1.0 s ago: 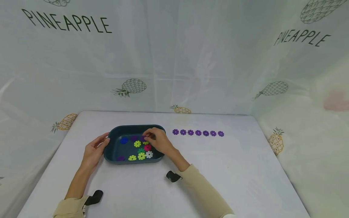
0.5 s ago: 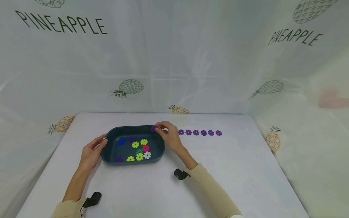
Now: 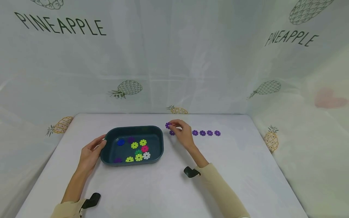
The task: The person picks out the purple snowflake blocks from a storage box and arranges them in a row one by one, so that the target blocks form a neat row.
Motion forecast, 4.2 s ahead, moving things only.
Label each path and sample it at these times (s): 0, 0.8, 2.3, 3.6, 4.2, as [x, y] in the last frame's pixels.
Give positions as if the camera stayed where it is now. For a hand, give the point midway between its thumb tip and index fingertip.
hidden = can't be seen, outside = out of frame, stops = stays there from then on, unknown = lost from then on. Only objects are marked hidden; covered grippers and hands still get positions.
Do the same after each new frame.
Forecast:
purple snowflake block: [168, 125] [192, 125] [226, 132] [224, 133] hidden
right hand: [170, 125] [195, 125] [231, 132] [229, 132] [218, 126]

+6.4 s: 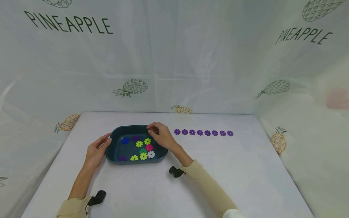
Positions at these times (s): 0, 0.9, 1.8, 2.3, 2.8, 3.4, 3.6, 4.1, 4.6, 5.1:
purple snowflake block: [136, 139] [136, 139] [136, 139] [141, 135] [148, 130] [163, 125] [170, 122] [183, 122] [200, 122] [213, 123]
right hand: [147, 131] [133, 136] [132, 141] [137, 136] [145, 132] [163, 124] [171, 122] [185, 121] [202, 121] [216, 123]

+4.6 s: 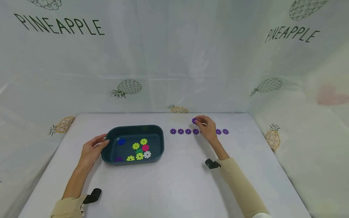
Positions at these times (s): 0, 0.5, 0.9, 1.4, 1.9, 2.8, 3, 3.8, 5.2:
purple snowflake block: [195, 121] [208, 122] [219, 124] [229, 129] [233, 131] stops
right hand: [197, 120] [211, 121] [223, 124] [234, 128] [238, 131] [237, 130] [232, 129] [213, 125] [170, 126]

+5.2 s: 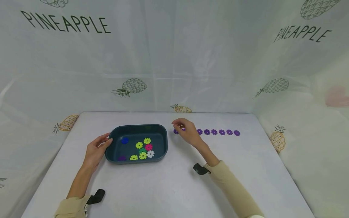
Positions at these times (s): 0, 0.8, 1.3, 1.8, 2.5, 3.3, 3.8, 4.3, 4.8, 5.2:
purple snowflake block: [122, 158] [122, 158] [122, 158] [122, 158] [125, 153] [134, 146] [146, 140] [159, 134] [173, 131] [187, 130]
right hand: [174, 126] [141, 138] [127, 149] [121, 157] [122, 156] [132, 148] [144, 141] [158, 135] [174, 132] [187, 131]

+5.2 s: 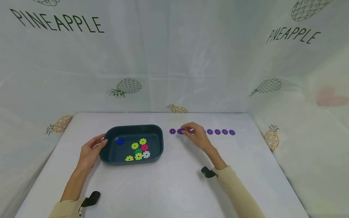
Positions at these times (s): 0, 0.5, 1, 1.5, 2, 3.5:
purple snowflake block: [182, 130] [197, 131] [210, 131] [222, 132] [232, 130] [239, 132]
right hand: [183, 131] [199, 132] [212, 133] [226, 131] [236, 130] [247, 132]

